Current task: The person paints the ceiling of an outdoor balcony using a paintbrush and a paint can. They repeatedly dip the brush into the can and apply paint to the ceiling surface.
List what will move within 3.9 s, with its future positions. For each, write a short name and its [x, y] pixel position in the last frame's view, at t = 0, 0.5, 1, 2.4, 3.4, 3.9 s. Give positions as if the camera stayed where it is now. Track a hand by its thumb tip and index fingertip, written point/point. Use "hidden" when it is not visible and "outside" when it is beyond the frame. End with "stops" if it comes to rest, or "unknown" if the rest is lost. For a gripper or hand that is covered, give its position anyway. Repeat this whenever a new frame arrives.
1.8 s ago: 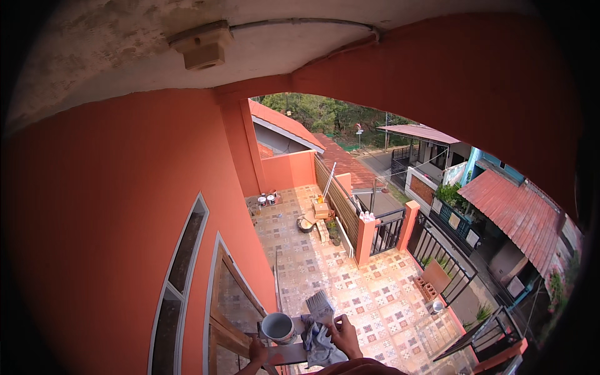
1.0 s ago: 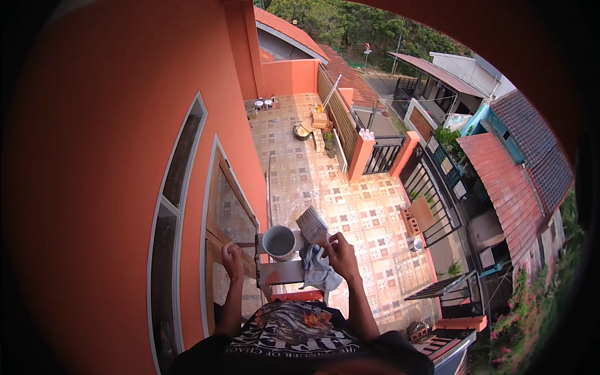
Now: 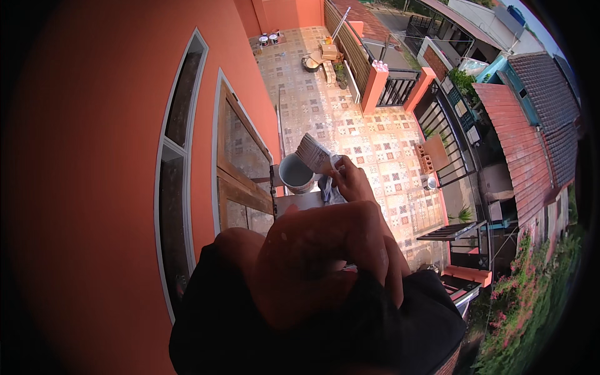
wide paintbrush with orange handle: [321, 160] [317, 172] [312, 170] [317, 163] [303, 176] [303, 171]
left hand: [366, 300]/[354, 288] [382, 338]/[425, 309] [369, 320]/[390, 308] [275, 198]/[282, 200] [279, 194]/[272, 190] [280, 195]/[272, 190]
right hand: [333, 172]/[337, 170] [328, 183]/[335, 179] [323, 181]/[329, 178] [334, 168]/[333, 157] [300, 166]/[299, 166] [310, 164]/[309, 162]

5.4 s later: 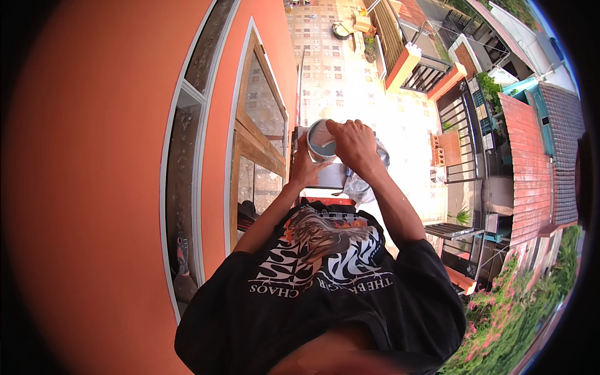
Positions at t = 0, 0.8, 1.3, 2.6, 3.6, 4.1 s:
wide paintbrush with orange handle: [327, 136] [340, 141] [347, 144] [324, 141] [348, 143] [356, 140]
small white paint can: [322, 141] [325, 141] [335, 137] stops
grey cloth rag: [362, 180] [362, 180] [362, 180] [365, 169] [371, 160] [380, 166]
left hand: [332, 161]/[309, 130] [330, 162]/[310, 131] [319, 170]/[300, 148] [321, 154]/[328, 167] [341, 165]/[342, 169] [339, 176]/[339, 165]
right hand: [341, 139]/[336, 132] [362, 150]/[356, 143] [359, 165]/[365, 156] [378, 189]/[378, 193] [362, 164]/[370, 161] [352, 151]/[358, 151]

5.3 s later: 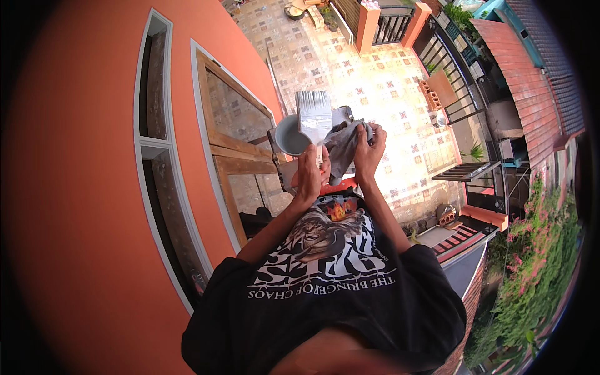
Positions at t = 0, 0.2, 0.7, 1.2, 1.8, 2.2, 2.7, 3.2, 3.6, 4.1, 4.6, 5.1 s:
wide paintbrush with orange handle: [315, 122] [312, 122] [324, 113] [328, 109] [344, 119] [337, 119] [310, 107] [297, 89] [313, 74] [349, 58] hidden hidden
grey cloth rag: [344, 147] [346, 148] [353, 148] [352, 146] [354, 141] [360, 133] [339, 151] [342, 159] stops
left hand: [310, 144]/[326, 155] [301, 141]/[324, 151] [329, 136]/[327, 140] [322, 137]/[325, 137] [335, 147]/[333, 144] [334, 153]/[330, 148] [307, 135]/[313, 135] [299, 119]/[308, 119] [321, 103]/[325, 102] [353, 95]/[347, 85] [300, 96]/[306, 85] [259, 105]/[267, 100]
right hand: [362, 127]/[365, 127] [367, 127]/[367, 127] [373, 133]/[371, 132] [375, 137]/[371, 136] [349, 132]/[353, 132] [347, 124]/[352, 129] [347, 129]/[352, 125] [355, 132]/[362, 117] [349, 108]/[348, 101] [355, 100]/[361, 89] outside unknown

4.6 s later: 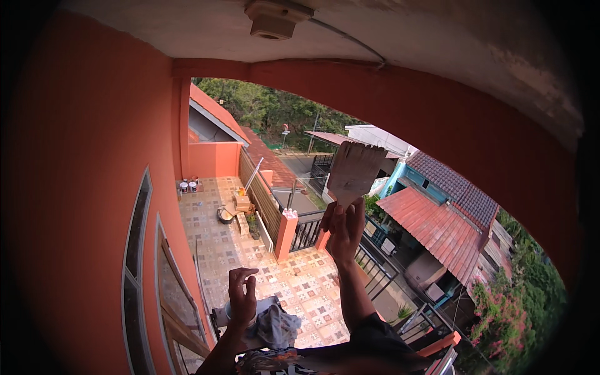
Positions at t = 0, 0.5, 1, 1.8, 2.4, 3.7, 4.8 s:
wide paintbrush with orange handle: [352, 180] [366, 48] [341, 58] [364, 39] [354, 63] [346, 31] [503, 101]
left hand: [253, 278]/[256, 272] [226, 280]/[231, 278] [227, 280]/[230, 279] [229, 280]/[232, 278] [218, 277]/[222, 277] [221, 285]/[225, 284] [219, 286]/[223, 285]
right hand: [340, 205]/[339, 200] [354, 81]/[345, 87] [334, 84]/[324, 98] [373, 61]/[350, 65] [369, 99]/[371, 97] [367, 55]/[375, 53] [468, 140]/[473, 134]

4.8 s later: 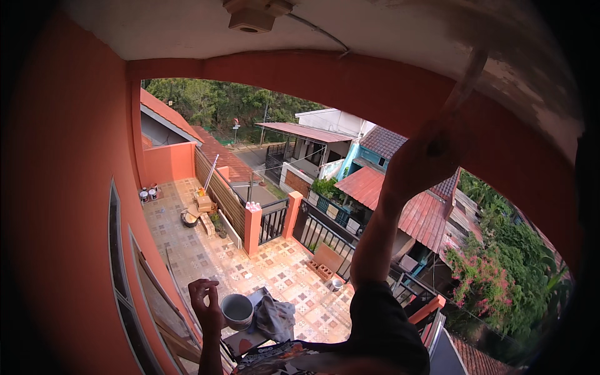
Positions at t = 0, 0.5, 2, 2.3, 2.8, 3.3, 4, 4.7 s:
wide paintbrush with orange handle: [466, 84] [331, 36] [370, 51] [424, 50] [440, 58] [332, 42] [424, 59] [461, 77]
left hand: [213, 288]/[217, 286] [216, 288]/[218, 287] [225, 291]/[230, 290] [228, 291]/[231, 291] [220, 293]/[223, 291] [225, 293]/[228, 292] [234, 300]/[236, 299] [228, 296]/[232, 294]
right hand: [436, 116]/[440, 111] [325, 80]/[329, 65] [385, 101]/[392, 88] [423, 94]/[425, 88] [411, 93]/[424, 88] [331, 72]/[338, 61] [413, 108]/[421, 99] [445, 116]/[450, 111]

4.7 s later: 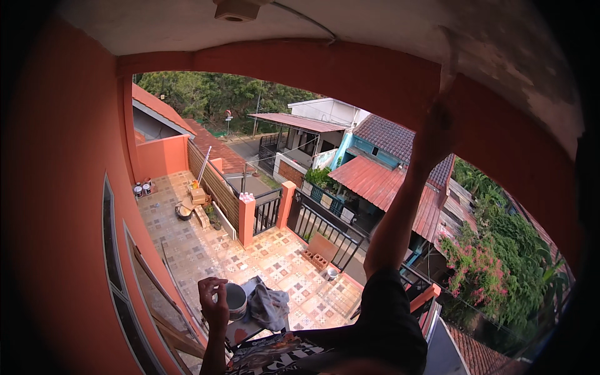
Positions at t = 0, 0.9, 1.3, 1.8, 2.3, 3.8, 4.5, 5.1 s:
wide paintbrush with orange handle: [449, 62] [342, 40] [388, 43] [427, 52] [341, 47] [241, 267] [235, 273] [235, 277]
left hand: [221, 285]/[224, 283] [217, 286]/[219, 284] [219, 287]/[221, 284] [217, 284]/[219, 282] [217, 284]/[217, 281] [186, 304]/[189, 301] [228, 324]/[212, 305] [250, 326]/[220, 310]
right hand: [433, 101]/[439, 96] [339, 72]/[339, 60] [390, 89]/[394, 76] [400, 86]/[399, 88] [339, 89]/[341, 79] [248, 277]/[246, 277] [244, 281]/[242, 282] [245, 286]/[243, 286]

